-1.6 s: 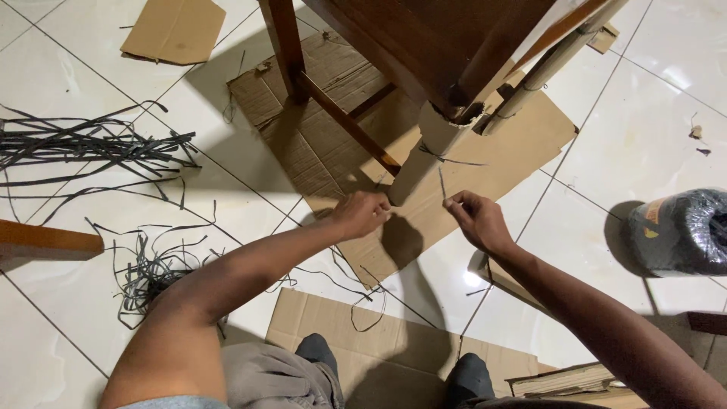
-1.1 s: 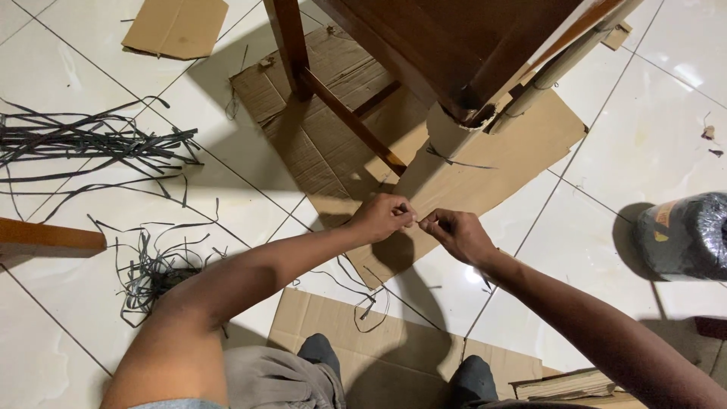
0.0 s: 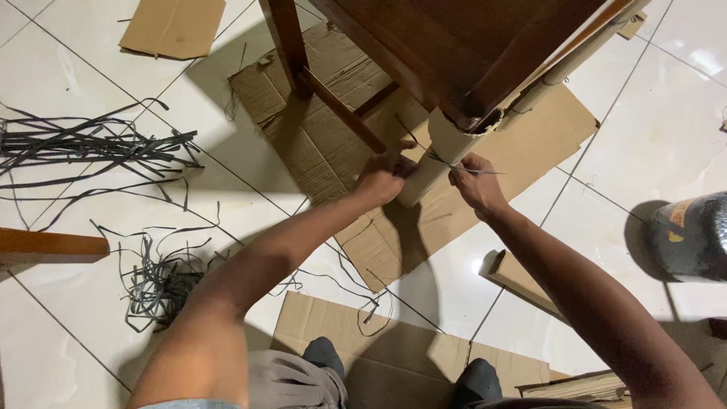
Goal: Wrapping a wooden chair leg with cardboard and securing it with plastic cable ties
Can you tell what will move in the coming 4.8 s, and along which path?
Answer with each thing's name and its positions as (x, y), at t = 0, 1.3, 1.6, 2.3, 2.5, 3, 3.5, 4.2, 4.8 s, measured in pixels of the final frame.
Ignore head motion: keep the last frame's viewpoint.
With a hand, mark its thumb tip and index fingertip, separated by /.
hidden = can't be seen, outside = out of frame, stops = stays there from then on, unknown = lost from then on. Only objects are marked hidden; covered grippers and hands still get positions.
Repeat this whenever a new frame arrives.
black plastic tie strip: (425, 149) (430, 156) (439, 171) (422, 194) (422, 196) (415, 195) (414, 191) (415, 189) (415, 185)
left hand: (397, 179)/(414, 146) (399, 183)/(397, 186) (408, 188)/(406, 187) (423, 202)/(424, 201) (419, 202)/(421, 199) (418, 207)/(411, 209) (406, 196)/(408, 190) (410, 188)/(407, 188) (405, 187)/(405, 188)
right hand: (448, 164)/(449, 174) (447, 174)/(443, 179) (446, 183)/(443, 187) (426, 219)/(428, 218) (426, 217)/(428, 220) (416, 192)/(417, 187) (423, 201)/(424, 198) (425, 201)/(423, 192) (421, 191)/(424, 190)

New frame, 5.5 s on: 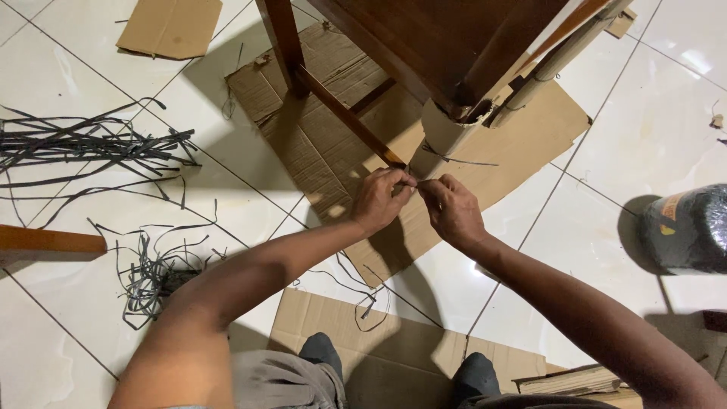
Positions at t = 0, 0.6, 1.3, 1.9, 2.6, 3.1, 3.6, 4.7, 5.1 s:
left hand: (408, 190)/(409, 188) (411, 195)/(411, 190) (396, 190)/(398, 191) (409, 201)/(415, 204) (405, 176)/(404, 177) (408, 196)/(415, 198) (403, 178)/(407, 173) stops
right hand: (423, 192)/(422, 191) (423, 196)/(423, 191) (439, 189)/(441, 186) (437, 192)/(439, 189) (443, 188)/(447, 190) (423, 186)/(426, 200) (424, 183)/(425, 180) (420, 179)/(426, 184) (420, 178)/(421, 178)

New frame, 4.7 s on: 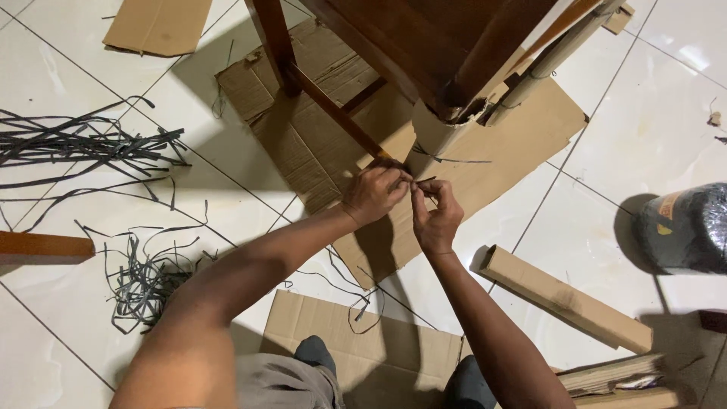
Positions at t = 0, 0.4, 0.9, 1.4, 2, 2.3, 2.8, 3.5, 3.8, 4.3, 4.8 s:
left hand: (407, 183)/(400, 183) (406, 182)/(402, 179) (404, 182)/(404, 181) (404, 181)/(403, 179) (407, 183)/(404, 177) (407, 181)/(402, 178) (406, 184)/(398, 189) (405, 181)/(393, 187) (401, 180)/(387, 186) (401, 178)/(385, 180) (407, 192)/(407, 196)
right hand: (415, 184)/(422, 189) (416, 183)/(417, 183) (417, 184)/(422, 186) (416, 182)/(419, 181) (415, 186)/(414, 182) (415, 186)/(415, 184) (411, 187)/(409, 186) (414, 186)/(413, 186) (417, 191)/(418, 192) (416, 197)/(414, 202) (402, 202)/(403, 208)

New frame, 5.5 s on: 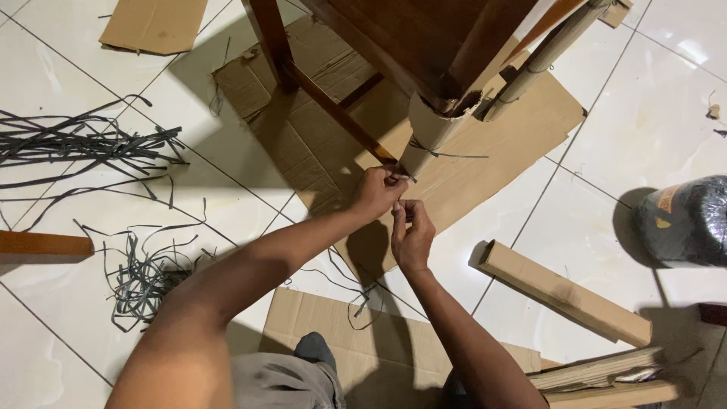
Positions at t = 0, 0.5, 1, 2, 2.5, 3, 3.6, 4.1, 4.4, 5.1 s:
black plastic tie strip: hidden hidden hidden hidden hidden hidden hidden (186, 232) (196, 203) (358, 182)
left hand: (406, 181)/(399, 192) (372, 195)/(375, 193) (315, 218)/(315, 217) (335, 244)/(345, 231) (348, 233)/(355, 220) (317, 209)/(327, 208) (225, 236)/(227, 229) (181, 237)/(173, 231) (181, 196)/(184, 201) (363, 188)/(359, 186)
right hand: (397, 204)/(395, 210) (379, 238)/(378, 240) (345, 252)/(340, 237) (353, 262)/(345, 247) (357, 241)/(343, 224) (347, 244)/(343, 241) (340, 261)/(333, 252) (337, 261)/(335, 257) (324, 244)/(320, 239) (345, 156)/(345, 164)

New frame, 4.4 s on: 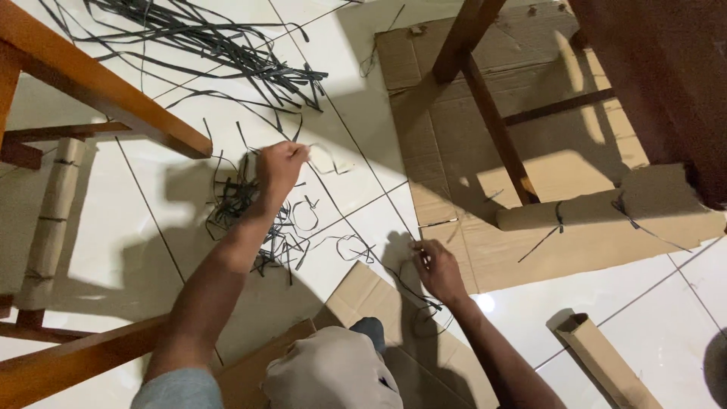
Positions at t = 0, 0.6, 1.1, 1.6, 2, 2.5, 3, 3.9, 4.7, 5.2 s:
black plastic tie strip: (317, 162) (512, 228) (556, 312) (582, 249) (540, 240) (507, 232) (483, 225) (490, 264) (494, 257) (498, 252)
left hand: (309, 150)/(307, 156) (501, 231)/(496, 226) (512, 289)/(503, 288) (477, 226)/(465, 224) (493, 236)/(496, 221) (478, 227)/(479, 222) (462, 225)/(453, 225) (486, 254)/(487, 250) (480, 260)/(480, 257) (477, 250)/(479, 245)
right hand: (414, 257)/(411, 249) (534, 205)/(524, 211) (613, 292)/(592, 287) (594, 268)/(587, 267) (543, 240)/(540, 242) (529, 238)/(531, 236) (539, 259)/(537, 255) (500, 288)/(495, 281) (512, 258)/(511, 257) (510, 265)/(510, 264)

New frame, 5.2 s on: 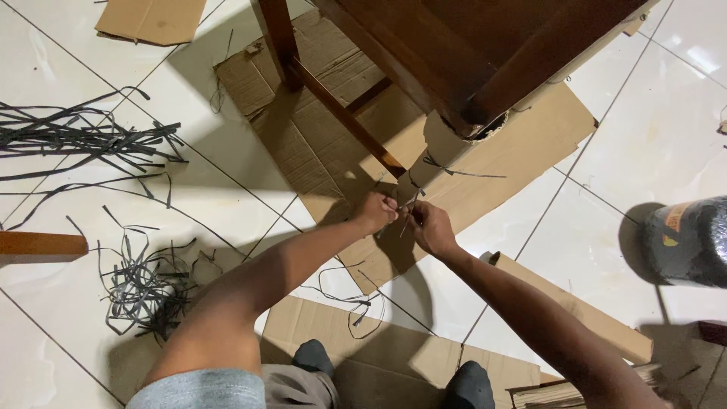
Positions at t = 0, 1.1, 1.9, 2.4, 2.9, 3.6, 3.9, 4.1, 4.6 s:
left hand: (394, 214)/(395, 208) (390, 204)/(393, 199) (395, 206)/(398, 207) (401, 210)/(403, 207) (400, 209)/(397, 209) (390, 202)/(386, 197) (385, 204)/(379, 205) (391, 214)/(392, 212) (403, 220)/(403, 219)
right hand: (407, 217)/(408, 216) (410, 210)/(414, 214) (410, 215)/(410, 210) (410, 218)/(409, 212) (409, 221)/(408, 213) (432, 217)/(431, 217) (433, 217)/(435, 218) (428, 225)/(430, 224) (412, 229)/(411, 226)

